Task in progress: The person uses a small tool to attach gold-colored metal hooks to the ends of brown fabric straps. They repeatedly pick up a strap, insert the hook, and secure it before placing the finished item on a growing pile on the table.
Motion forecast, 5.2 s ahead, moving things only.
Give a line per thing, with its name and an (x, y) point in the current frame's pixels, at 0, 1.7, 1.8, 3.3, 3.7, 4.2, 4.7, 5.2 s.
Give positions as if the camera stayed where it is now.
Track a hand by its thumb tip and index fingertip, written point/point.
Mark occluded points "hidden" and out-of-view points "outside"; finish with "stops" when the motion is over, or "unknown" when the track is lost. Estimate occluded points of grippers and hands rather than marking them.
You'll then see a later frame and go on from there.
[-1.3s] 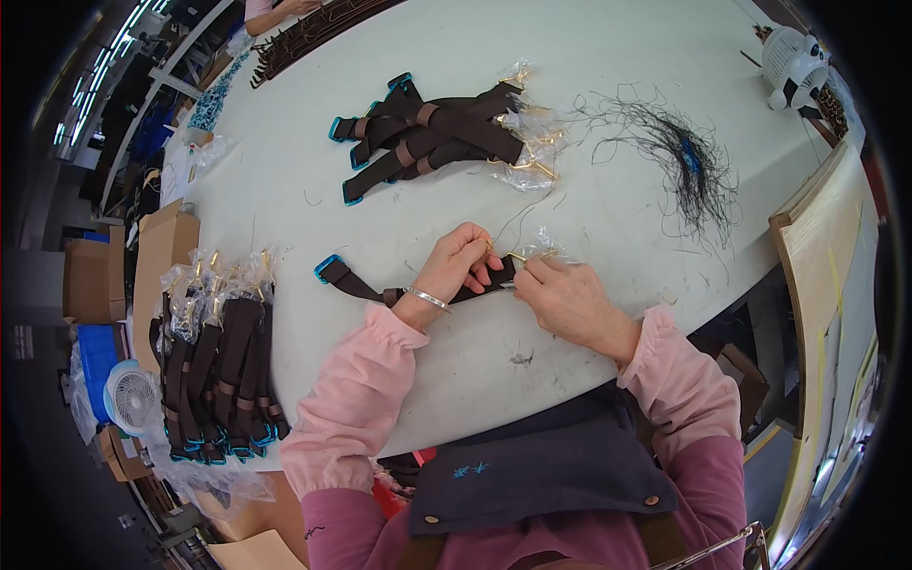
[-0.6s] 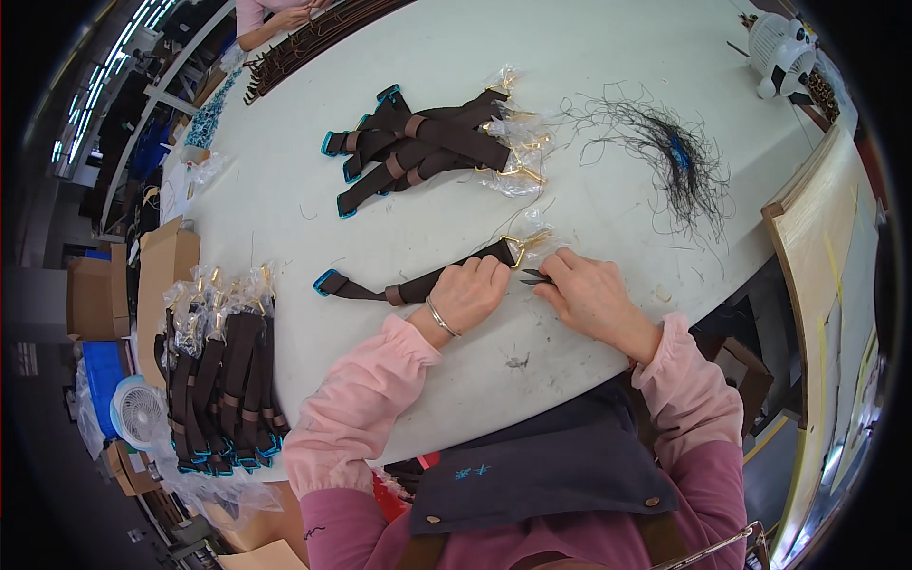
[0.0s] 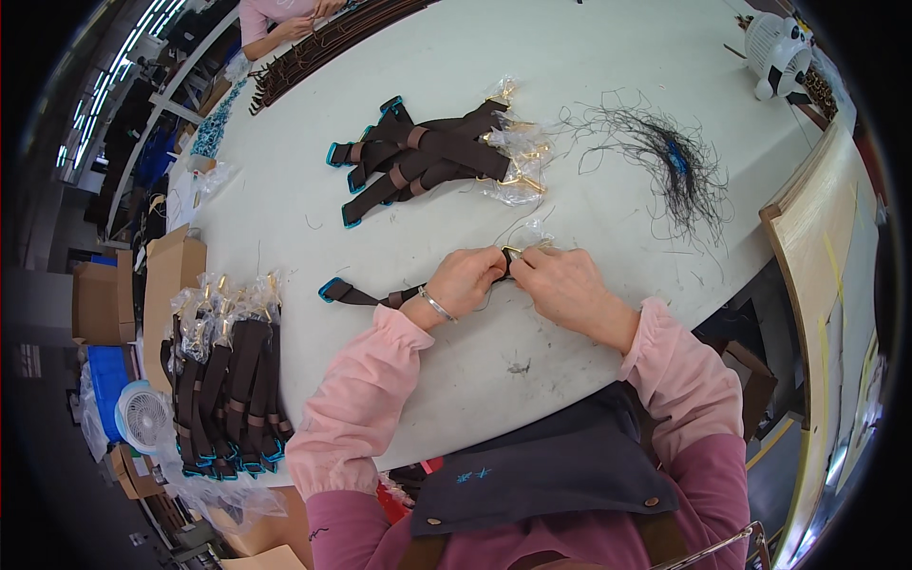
brown strap with gold hook and teal buckle: (423, 291) (403, 365) stops
small black thread snips: (519, 274) (603, 200) (660, 178) (562, 227) (555, 231) stops
left hand: (498, 271)/(499, 266) (458, 386)/(452, 351) (439, 432)/(423, 397) outside/(533, 541) (450, 553)/(511, 520) outside outside outside
right hand: (533, 282)/(528, 274) (589, 222)/(585, 208) (655, 178)/(657, 170) (540, 224)/(539, 222) (534, 232)/(535, 226) (534, 235)/(536, 229) stops

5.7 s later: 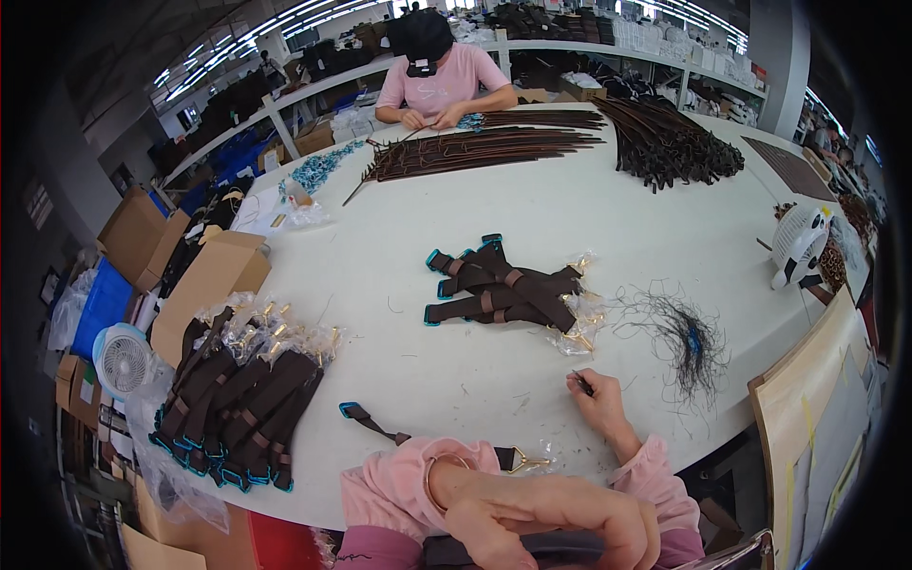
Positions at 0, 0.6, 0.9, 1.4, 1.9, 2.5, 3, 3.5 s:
left hand: outside outside outside outside outside (497, 569)/outside (500, 567)/outside outside

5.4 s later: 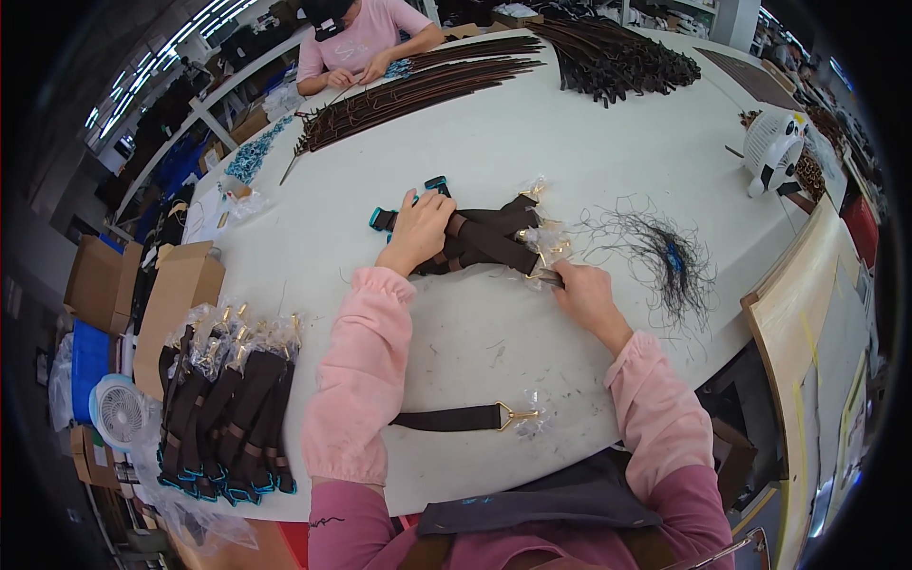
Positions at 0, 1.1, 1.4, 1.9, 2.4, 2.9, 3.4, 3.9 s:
brown strap with gold hook and teal buckle: (484, 241) (450, 364) stops
small black thread snips: (551, 279) (554, 349) (551, 337) (539, 345) (534, 349) (536, 348) (527, 343) (543, 352)
left hand: (432, 226)/(448, 208) (507, 350)/(509, 335) (514, 347)/(516, 343) (511, 343)/(511, 343) (508, 347)/(507, 343) (508, 375)/(508, 337) (508, 374)/(507, 335) (501, 359)/(500, 325)
right hand: (553, 286)/(558, 271) (554, 354)/(554, 338) (551, 350)/(554, 329) (544, 353)/(546, 343) (541, 355)/(545, 347) (539, 357)/(541, 346) (534, 351)/(536, 339) (547, 349)/(550, 337)

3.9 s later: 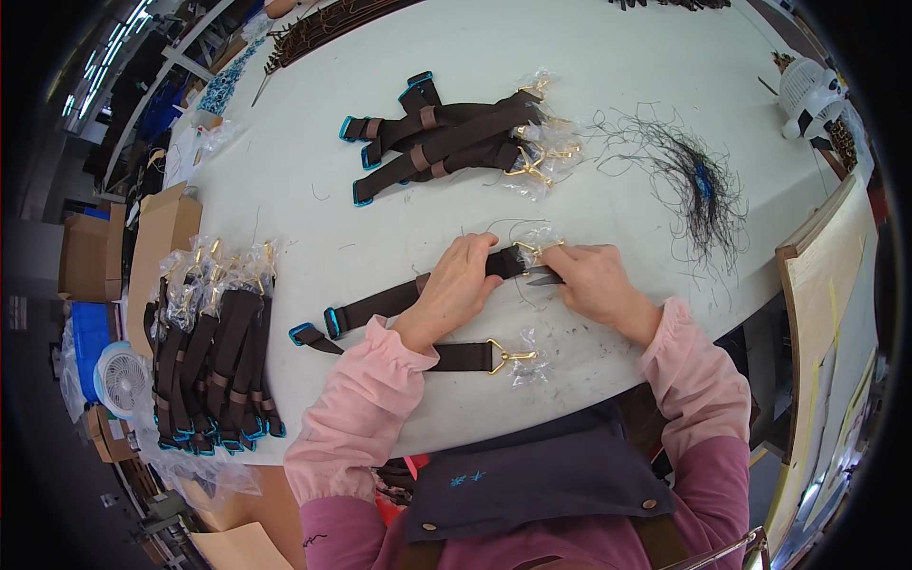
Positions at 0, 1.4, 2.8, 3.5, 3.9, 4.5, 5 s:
brown strap with gold hook and teal buckle: (435, 286) (441, 286) (442, 285) (444, 285) (441, 289) (445, 312) (446, 306)
small black thread snips: (546, 276) (539, 280) (535, 282) (558, 258) (562, 264) (572, 326) (584, 278)
left hand: (497, 281)/(496, 242) (517, 263)/(526, 248) (507, 280)/(503, 270) (488, 281)/(492, 257) (485, 299)/(486, 275) (507, 324)/(511, 298) (502, 304)/(498, 294)
right hand: (551, 273)/(555, 259) (544, 290)/(558, 280) (538, 292)/(553, 281) (560, 272)/(568, 252) (574, 272)/(573, 263) (583, 315)/(575, 307) (573, 289)/(581, 285)

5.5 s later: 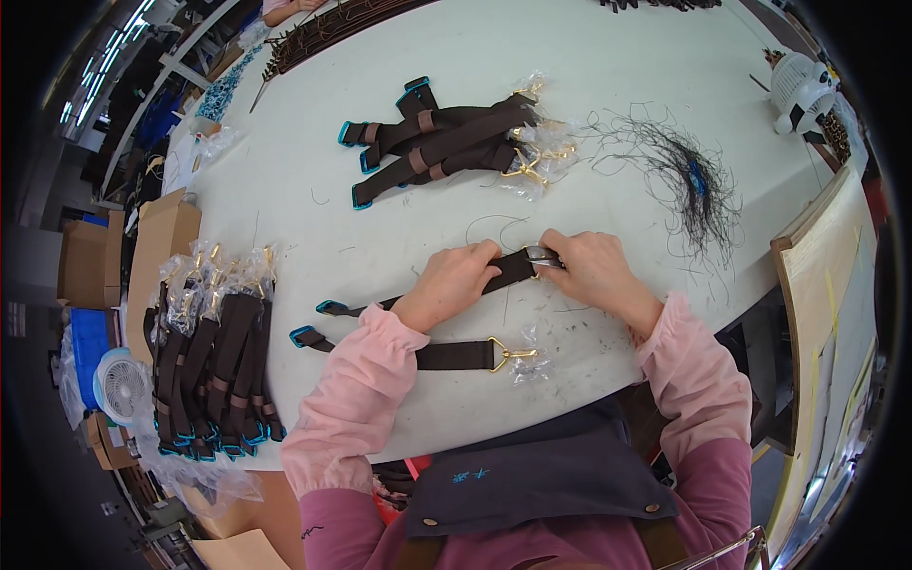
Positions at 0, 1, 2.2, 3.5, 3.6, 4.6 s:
small black thread snips: (547, 259) (534, 247) (525, 257) (525, 254) (526, 253) (552, 265)
left hand: (495, 272)/(493, 265) (505, 258)/(507, 254) (500, 255)/(499, 254) (502, 247)/(501, 248) (502, 246)/(500, 247) (501, 224)/(501, 238)
right hand: (553, 259)/(560, 248) (545, 257)/(547, 243) (535, 263)/(539, 254) (539, 262)/(544, 254) (540, 261)/(544, 252) (558, 282)/(566, 269)

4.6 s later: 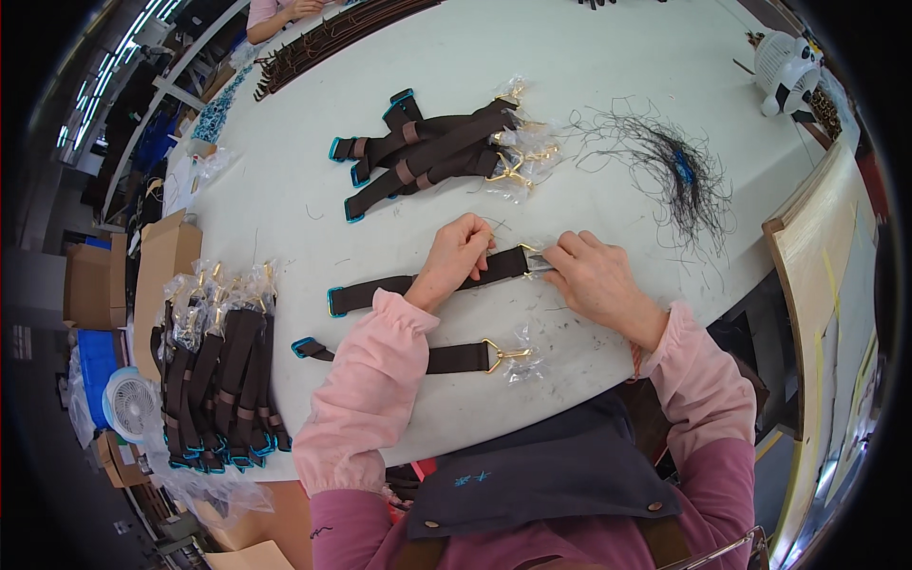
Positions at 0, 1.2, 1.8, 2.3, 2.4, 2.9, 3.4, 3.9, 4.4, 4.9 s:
brown strap with gold hook and teal buckle: (435, 281) (438, 278) (438, 276) (437, 277) (436, 276) (442, 261) (408, 354) (421, 352) stops
brown strap with gold hook and teal buckle: (429, 157) (429, 157) (429, 157) (429, 157) (429, 157) (429, 157) (429, 157) (422, 152) (433, 238) (436, 269)
small black thread snips: (542, 264) (529, 270) (528, 267) (526, 273) (525, 271) (569, 228) (455, 247) (647, 176) (506, 226) (556, 220)
left hand: (489, 226)/(491, 240) (509, 261)/(499, 260) (509, 260)/(498, 259) (509, 259)/(497, 259) (511, 255)/(499, 256) (397, 294)/(385, 266) (363, 352)/(361, 294) (443, 157)/(429, 132) (453, 246)/(482, 233) (460, 272)/(473, 246)
right hand: (549, 280)/(555, 266) (538, 281)/(544, 270) (538, 280)/(544, 270) (534, 283)/(538, 273) (533, 285)/(538, 272) (555, 254)/(570, 246) (469, 258)/(471, 235) (647, 184)/(649, 177) (506, 240)/(502, 191) (555, 225)/(557, 213)

